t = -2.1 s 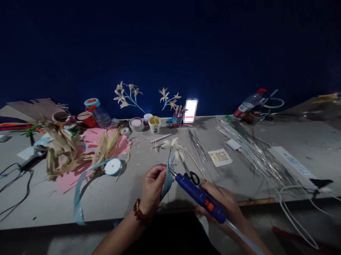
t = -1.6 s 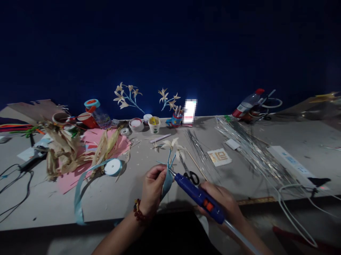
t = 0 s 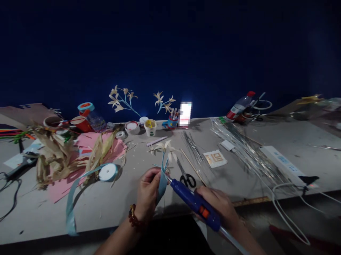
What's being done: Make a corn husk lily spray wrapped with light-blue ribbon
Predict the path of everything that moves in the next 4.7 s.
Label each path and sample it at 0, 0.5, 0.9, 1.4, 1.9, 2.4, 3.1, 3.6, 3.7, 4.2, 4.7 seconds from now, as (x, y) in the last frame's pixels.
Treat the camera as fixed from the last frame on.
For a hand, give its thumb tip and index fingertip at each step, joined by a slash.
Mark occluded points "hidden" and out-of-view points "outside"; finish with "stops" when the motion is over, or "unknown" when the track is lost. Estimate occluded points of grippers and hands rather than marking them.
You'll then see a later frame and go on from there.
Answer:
blue hot glue gun: (196, 203) (214, 182) (233, 175) (235, 181) stops
corn husk lily stem: (164, 159) (155, 155) (155, 157) (154, 155) (149, 157) (151, 159) (151, 158) (151, 161) stops
light-blue ribbon: (161, 186) (155, 184) (155, 186) (154, 183) (149, 186) (151, 203) (158, 203) (157, 202) (156, 200) (154, 205) (153, 205)
left hand: (162, 171)/(164, 173) (156, 169)/(154, 169) (155, 172)/(154, 174) (154, 171)/(154, 173) (147, 173)/(150, 173) (149, 175)/(151, 175) (151, 175)/(150, 175) (150, 177)/(150, 179) stops
right hand: (196, 203)/(197, 201) (213, 187)/(213, 177) (242, 182)/(236, 171) (194, 186)/(192, 180) (156, 182)/(159, 173) (155, 185)/(155, 173) (159, 174)/(158, 178) (157, 178)/(157, 179) (157, 177)/(157, 178) (156, 175)/(157, 177) (155, 178)/(158, 180)

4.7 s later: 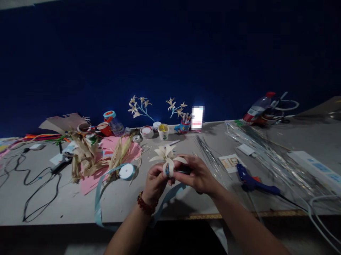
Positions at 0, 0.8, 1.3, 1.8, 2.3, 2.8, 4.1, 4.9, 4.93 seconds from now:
corn husk lily stem: (167, 160) (168, 161) (169, 160) (170, 160) (171, 161) (174, 161) (175, 157) stops
light-blue ribbon: (169, 197) (170, 197) (170, 197) (172, 198) (171, 198) (171, 197) (175, 201) (173, 198) (173, 199)
left hand: (167, 173)/(167, 175) (167, 173)/(168, 175) (168, 172)/(169, 172) (168, 173)/(169, 174) (171, 173)/(172, 178) (172, 173)/(174, 177) (173, 170)/(177, 172) (174, 172)/(175, 179) (174, 171)/(176, 177)
right hand: (171, 173)/(173, 175) (171, 174)/(176, 164) (172, 172)/(172, 172) (171, 173)/(176, 165) (171, 175)/(174, 172) (173, 178)/(174, 170) (177, 169)/(182, 169) (176, 176)/(180, 171) (176, 175)/(180, 171)

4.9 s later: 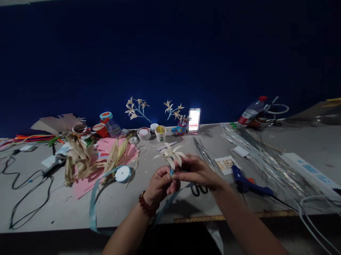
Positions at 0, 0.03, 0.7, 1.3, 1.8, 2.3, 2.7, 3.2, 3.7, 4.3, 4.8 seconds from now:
corn husk lily stem: (171, 159) (172, 159) (162, 160) (162, 160) (163, 158) (165, 158) (163, 155) (158, 158) (157, 162) (155, 163) (155, 165)
left hand: (171, 174)/(172, 182) (171, 174)/(173, 179) (166, 171)/(166, 169) (166, 173)/(163, 172) (168, 174)/(164, 170) (168, 172)/(165, 170) (167, 170)/(163, 168) (164, 171)/(161, 167) (165, 171)/(164, 168) (164, 173)/(164, 169) (165, 173)/(164, 171)
right hand: (173, 178)/(176, 173) (173, 177)/(176, 173) (173, 172)/(172, 171) (172, 178)/(175, 174) (171, 173)/(174, 172) (173, 172)/(173, 171) (171, 169)/(172, 169) (170, 169)/(172, 171) (171, 172)/(172, 173) (173, 173)/(172, 175) (170, 174)/(170, 174)

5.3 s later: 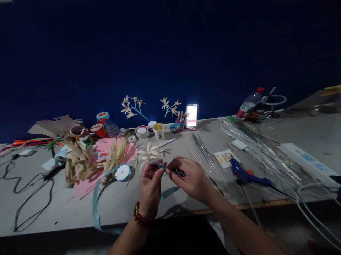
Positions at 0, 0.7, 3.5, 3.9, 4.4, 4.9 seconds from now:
corn husk lily stem: (152, 158) (160, 156) (175, 150) (152, 165) (147, 164) (147, 164)
light-blue ribbon: (168, 193) (166, 197) (162, 201) (160, 208) (160, 205) (160, 208)
right hand: (169, 170)/(167, 172) (168, 171)/(169, 170) (179, 164)/(180, 164) (166, 175)/(165, 177) (162, 177)/(161, 179) (160, 179)/(161, 180)

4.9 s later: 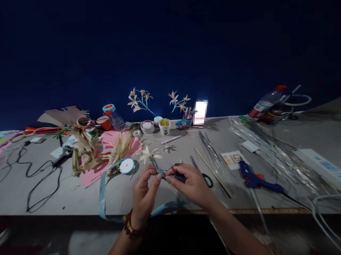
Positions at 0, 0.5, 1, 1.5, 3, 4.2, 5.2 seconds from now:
corn husk lily stem: (153, 161) (155, 160) (154, 159) (156, 161) (158, 160) (158, 159) (159, 157)
light-blue ribbon: (166, 206) (169, 203) (170, 202) (171, 209) (170, 211) (170, 214) (171, 209)
left hand: (160, 176)/(161, 176) (163, 174)/(163, 173) (164, 173)/(162, 172) (165, 176)/(163, 176) (165, 175)/(162, 175) (165, 173)/(166, 174) (166, 175)/(167, 174)
right hand: (167, 177)/(167, 178) (169, 177)/(169, 178) (169, 175)/(172, 177) (170, 179)/(176, 179) (172, 180)/(176, 182) (170, 178)/(177, 176) (171, 178)/(177, 174)

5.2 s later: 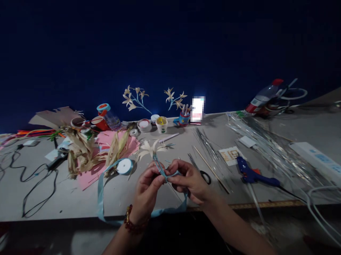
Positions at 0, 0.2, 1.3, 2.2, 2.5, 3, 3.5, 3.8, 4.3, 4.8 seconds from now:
corn husk lily stem: (155, 157) (156, 157) (160, 156) (171, 157) (166, 155) (162, 156) (155, 157) stops
light-blue ribbon: (168, 210) (167, 212) (168, 209) (166, 201) (170, 176) (165, 207) (165, 207) (159, 194) (168, 209) (167, 213)
right hand: (167, 179)/(174, 174) (167, 179)/(174, 174) (172, 176)/(168, 175) (175, 171)/(174, 175) (175, 171)/(173, 174) (171, 174)/(172, 175) (170, 179)/(167, 176) (171, 175)/(171, 179) (168, 181)/(170, 184) (166, 180)/(169, 185)

